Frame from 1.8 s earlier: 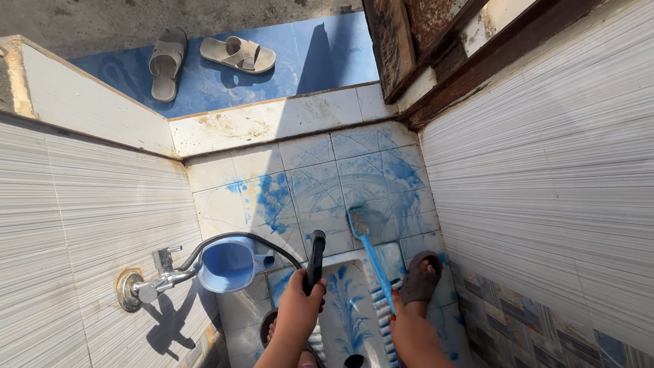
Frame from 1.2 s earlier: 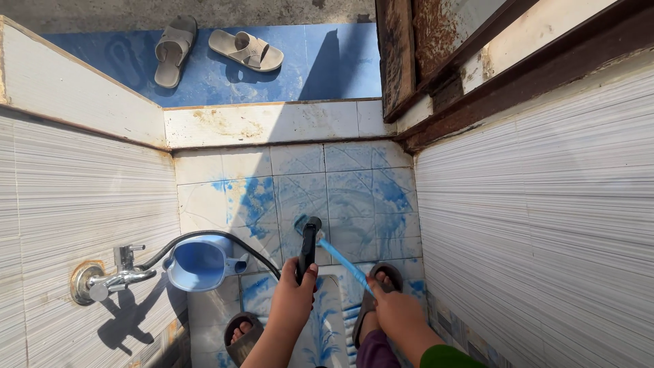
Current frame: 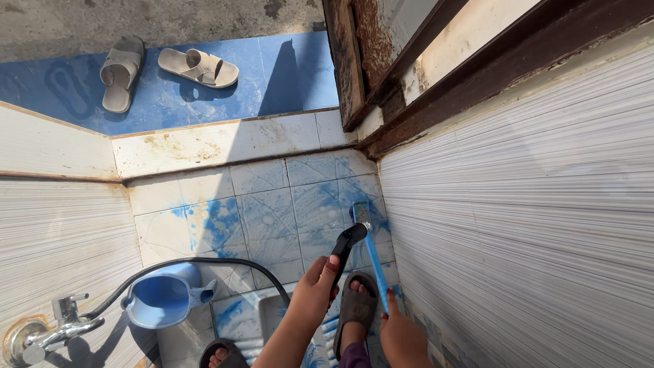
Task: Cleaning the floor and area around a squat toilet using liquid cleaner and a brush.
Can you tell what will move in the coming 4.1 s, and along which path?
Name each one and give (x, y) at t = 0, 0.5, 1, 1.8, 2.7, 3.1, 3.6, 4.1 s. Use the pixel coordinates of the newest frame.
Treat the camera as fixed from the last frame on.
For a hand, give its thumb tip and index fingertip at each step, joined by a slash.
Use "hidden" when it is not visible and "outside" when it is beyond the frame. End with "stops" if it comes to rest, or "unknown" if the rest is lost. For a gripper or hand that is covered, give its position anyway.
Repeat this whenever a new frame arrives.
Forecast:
blue long-handled scrub brush: (371, 248) (376, 246) (393, 270) (382, 220) (398, 263) (387, 227) (387, 205) (299, 216)
black hand sprayer with hose: (344, 246) (329, 258) (324, 259) (329, 271) (333, 264) (328, 266) (318, 251) (307, 250)
left hand: (335, 256)/(341, 274) (316, 263)/(329, 276) (307, 264)/(324, 283) (316, 283)/(331, 298) (315, 270)/(332, 285) (308, 271)/(329, 286) (297, 256)/(321, 269) (289, 261)/(316, 272)
right hand: (386, 321)/(394, 294) (383, 314)/(395, 289) (391, 307)/(402, 279) (395, 298)/(406, 268) (415, 309)/(419, 280) (415, 290)/(415, 258) (417, 259)/(414, 228) (339, 276)/(339, 244)

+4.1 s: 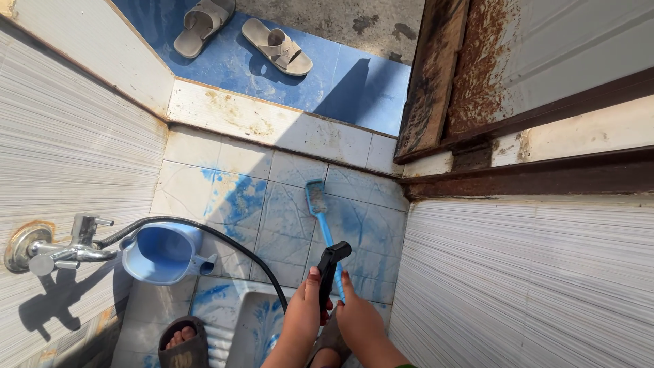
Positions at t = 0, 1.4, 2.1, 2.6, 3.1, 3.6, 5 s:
blue long-handled scrub brush: (325, 227) (275, 275) (250, 244) (193, 272) (247, 252) (229, 249) (209, 194)
black hand sprayer with hose: (329, 265) (240, 278) (225, 282) (207, 280) (202, 286) (185, 262) (126, 218)
light blue plastic water jug: (161, 252) (161, 252) (161, 252) (119, 313) (80, 311) stops
left hand: (310, 269)/(328, 291) (219, 289)/(244, 307) (206, 291)/(230, 309) (186, 293)/(214, 308) (182, 296)/(208, 312) (164, 280)/(191, 290) (126, 239)/(115, 234)
right hand: (343, 302)/(353, 271) (330, 336)/(313, 301) (314, 296)/(291, 263) (263, 330)/(239, 296) (308, 301)/(291, 270) (285, 293)/(272, 262) (258, 243)/(248, 216)

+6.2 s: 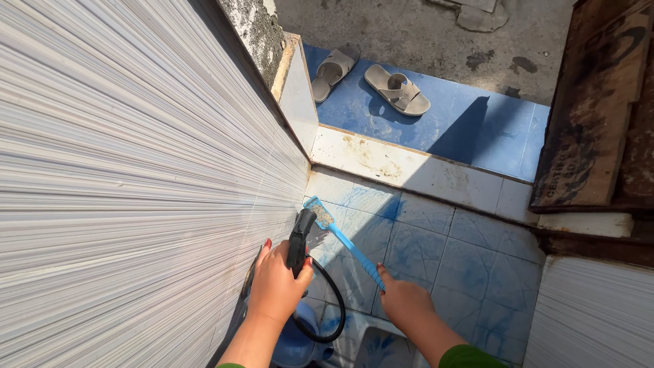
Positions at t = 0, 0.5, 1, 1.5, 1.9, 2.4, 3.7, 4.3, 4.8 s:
blue long-handled scrub brush: (342, 237) (350, 242) (370, 251) (470, 307) (468, 284) (461, 283) (384, 200) (362, 214) (328, 228)
black hand sprayer with hose: (299, 238) (308, 235) (319, 242) (418, 309) (429, 309) (376, 272) (329, 253) stops
left hand: (312, 263)/(300, 249) (317, 246)/(305, 252) (331, 254)/(312, 260) (427, 331)/(394, 319) (440, 331)/(410, 322) (376, 303)/(355, 285) (328, 276)/(311, 263) stops
right hand: (384, 294)/(382, 264) (387, 298)/(388, 268) (408, 312)/(413, 295) (459, 363)/outside (466, 356)/(483, 353) (449, 346)/(469, 337) (451, 255)/(434, 227) (404, 259)/(399, 234) (351, 290)/(359, 266)

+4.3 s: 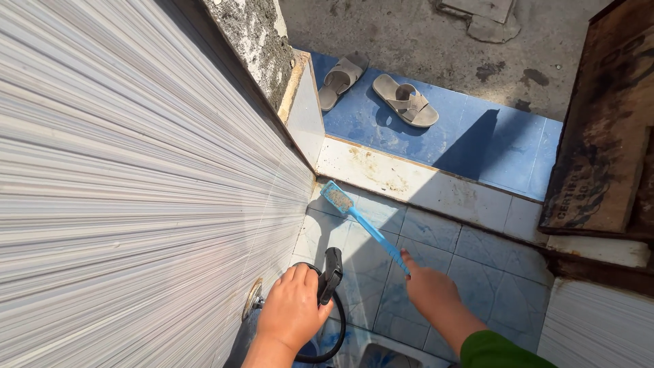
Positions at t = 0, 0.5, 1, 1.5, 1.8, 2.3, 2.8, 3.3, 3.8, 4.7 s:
blue long-handled scrub brush: (366, 225) (331, 238) (326, 237) (326, 242) (330, 218) (348, 222) (349, 236) (384, 242) (366, 223) (346, 272)
right hand: (407, 273)/(403, 247) (353, 302)/(362, 277) (342, 301)/(351, 279) (346, 311)/(356, 287) (342, 282)/(353, 262) (369, 285)/(378, 264) (358, 302)/(372, 281) (372, 310)/(392, 297) (386, 292)/(390, 265) (407, 296)/(393, 271)

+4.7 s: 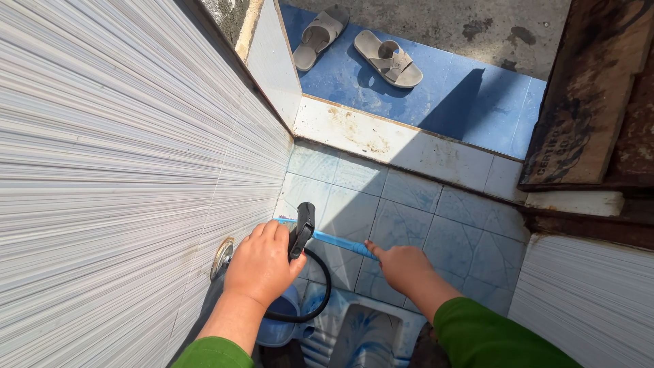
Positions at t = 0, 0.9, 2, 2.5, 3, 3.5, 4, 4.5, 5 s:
blue long-handled scrub brush: (323, 236) (325, 224) (327, 217) (321, 216) (339, 214) (327, 228) (366, 205) (332, 223) (324, 220)
right hand: (384, 257)/(371, 233) (382, 256)/(375, 230) (382, 256)/(377, 230) (372, 267)/(371, 240) (388, 265)/(382, 238) (377, 271)/(374, 243) (403, 269)/(405, 245) (385, 266)/(387, 243) (386, 253)/(386, 231)

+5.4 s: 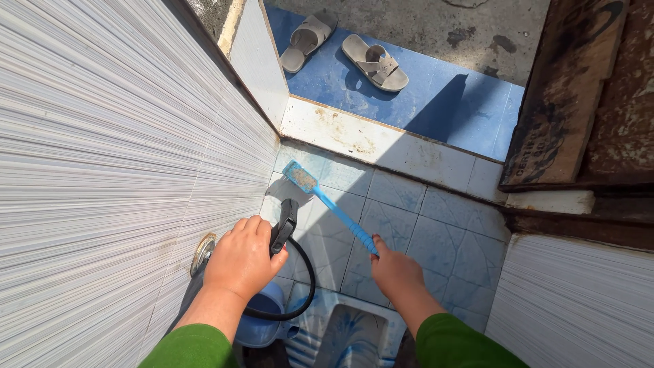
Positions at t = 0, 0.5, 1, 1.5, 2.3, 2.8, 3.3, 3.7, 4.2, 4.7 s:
blue long-handled scrub brush: (329, 203) (349, 198) (409, 246) (323, 189) (350, 188) (363, 197) (411, 227) (337, 203) (372, 228) (360, 258)
right hand: (374, 256)/(377, 236) (377, 261)/(385, 243) (422, 317)/(433, 303) (363, 247)/(370, 232) (393, 241)/(398, 226) (398, 260)/(406, 243) (433, 293)/(441, 277) (376, 258)/(382, 243) (402, 293)/(410, 277) (412, 309)/(409, 285)

